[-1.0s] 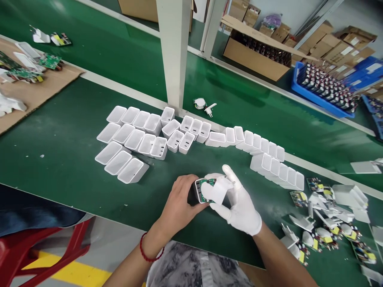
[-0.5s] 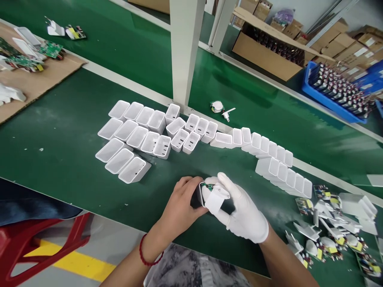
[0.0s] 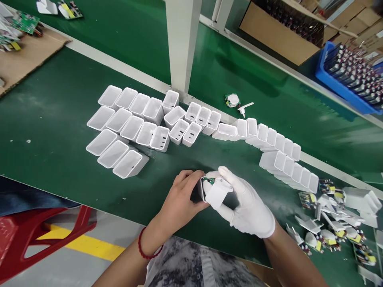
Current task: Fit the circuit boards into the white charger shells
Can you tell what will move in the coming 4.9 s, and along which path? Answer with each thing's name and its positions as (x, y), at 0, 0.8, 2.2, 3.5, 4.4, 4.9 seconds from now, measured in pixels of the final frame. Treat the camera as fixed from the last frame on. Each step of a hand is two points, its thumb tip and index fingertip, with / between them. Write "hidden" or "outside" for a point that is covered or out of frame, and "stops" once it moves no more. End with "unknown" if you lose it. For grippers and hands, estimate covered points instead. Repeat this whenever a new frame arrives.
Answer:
white charger shell: (205, 190) (202, 191) (206, 191) (275, 206) (359, 145) (362, 155)
circuit board with white plug cap: (215, 191) (206, 192) (205, 183) (307, 188) outside (379, 141)
left hand: (207, 195)/(206, 176) (206, 198)/(206, 176) (178, 200)/(178, 178) (223, 209)/(228, 183) unknown
right hand: (216, 200)/(219, 168) (210, 206)/(211, 172) (211, 194)/(209, 176) (268, 186)/(253, 173) (333, 138)/(340, 127) (344, 141)/(351, 143)

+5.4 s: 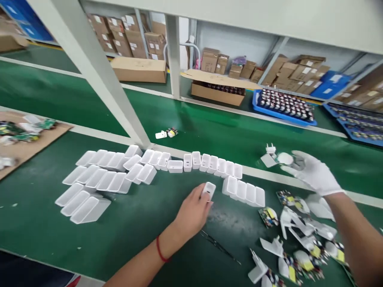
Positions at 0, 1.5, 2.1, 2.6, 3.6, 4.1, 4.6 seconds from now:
white charger shell: (208, 191) (160, 223) (161, 222) (164, 222) stops
circuit board with white plug cap: (286, 159) (170, 220) (170, 220) (176, 215) (169, 211) stops
left hand: (209, 201)/(209, 200) (161, 231)/(162, 208) (161, 231)/(162, 206) (163, 229)/(163, 207) (160, 215)/(172, 207) stops
right hand: (280, 163)/(288, 158) (163, 229)/(168, 220) (163, 225)/(169, 219) (160, 241)/(155, 230) (161, 221)/(164, 207) (162, 222)/(165, 208) (162, 217)/(169, 206)

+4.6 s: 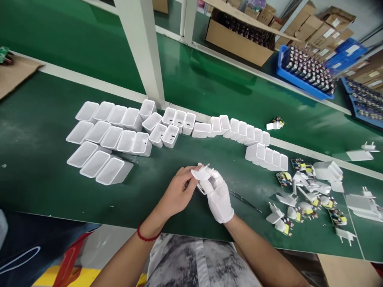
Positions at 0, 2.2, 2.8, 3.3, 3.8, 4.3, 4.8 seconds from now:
white charger shell: (203, 185) (318, 145) stops
circuit board with white plug cap: (203, 174) (328, 137) stops
white charger shell: (256, 152) (250, 152) (194, 181) (187, 191) (187, 183) (192, 186) (189, 188)
circuit board with white plug cap: (275, 124) hidden (229, 172) (218, 178) (214, 197) (201, 183) (194, 181)
left hand: (199, 176)/(206, 170) (251, 160)/(249, 162) (198, 190)/(190, 168) (203, 209)/(196, 175) (217, 217)/(215, 185) (195, 195)/(195, 171) (197, 193)/(196, 173)

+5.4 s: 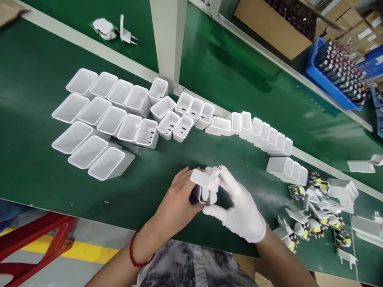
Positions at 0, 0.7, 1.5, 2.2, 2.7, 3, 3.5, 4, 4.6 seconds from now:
white charger shell: (200, 192) (201, 193) (200, 193) (208, 199) (212, 220) (211, 216) (219, 212) (221, 211) (223, 212)
circuit board with white plug cap: (208, 186) (212, 186) (206, 190) (227, 197) (230, 214) (230, 212) (233, 203) (232, 197) (237, 201)
left hand: (201, 197)/(209, 175) (204, 198)/(208, 175) (203, 198)/(209, 177) (218, 216)/(219, 180) (215, 230)/(221, 189) (216, 227)/(224, 188) (222, 218)/(233, 191) (219, 212)/(227, 182) (220, 213)/(224, 184)
right hand: (206, 205)/(222, 167) (211, 208)/(233, 174) (208, 209)/(226, 172) (214, 203)/(208, 174) (219, 220)/(204, 184) (218, 223)/(204, 185) (217, 212)/(214, 201) (221, 209)/(211, 176) (223, 215)/(218, 173)

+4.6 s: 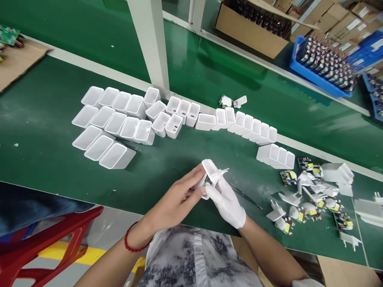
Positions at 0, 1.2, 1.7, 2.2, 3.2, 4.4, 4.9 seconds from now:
white charger shell: (205, 185) (288, 180) (338, 135) (327, 137) stops
circuit board with white plug cap: (213, 173) (276, 151) (363, 130) (361, 138) stops
white charger shell: (239, 121) (239, 121) (239, 121) (239, 121) (211, 170) (205, 173) (205, 173)
circuit board with white plug cap: (231, 102) (231, 102) (231, 102) (231, 102) hidden (210, 169) (208, 168)
left hand: (205, 189)/(209, 167) (246, 189)/(238, 175) (236, 184)/(234, 174) (238, 135)/(239, 126) (213, 180)/(217, 178) (211, 181)/(206, 162) (209, 180)/(205, 161)
right hand: (206, 189)/(205, 159) (298, 175)/(271, 159) (320, 138)/(326, 125) (319, 122)/(337, 119) unknown

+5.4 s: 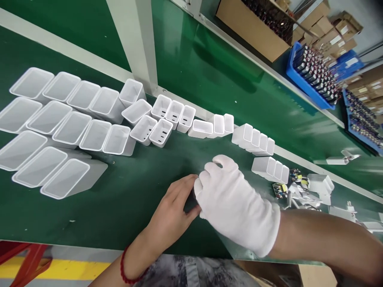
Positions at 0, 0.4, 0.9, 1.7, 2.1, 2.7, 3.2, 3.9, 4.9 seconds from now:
white charger shell: (195, 194) (202, 195) (211, 210) (212, 221) (208, 225) (208, 219) (211, 219) (182, 186) (195, 173)
circuit board with white plug cap: (199, 188) (211, 186) (220, 201) (216, 204) (211, 213) (213, 209) (217, 206) (183, 177) (208, 162)
left hand: (200, 200)/(200, 178) (202, 204)/(201, 181) (210, 228)/(210, 195) (209, 214)/(214, 198) (209, 220)/(219, 203) (205, 219)/(216, 197) (208, 214)/(212, 192) (153, 203)/(158, 180) (149, 216)/(154, 197)
right hand: (200, 206)/(203, 187) (233, 211)/(233, 186) (219, 230)/(207, 185) (231, 231)/(201, 207) (215, 231)/(195, 200) (216, 228)/(200, 194) (216, 223)/(197, 213) (185, 198)/(175, 188) (197, 183)/(195, 166)

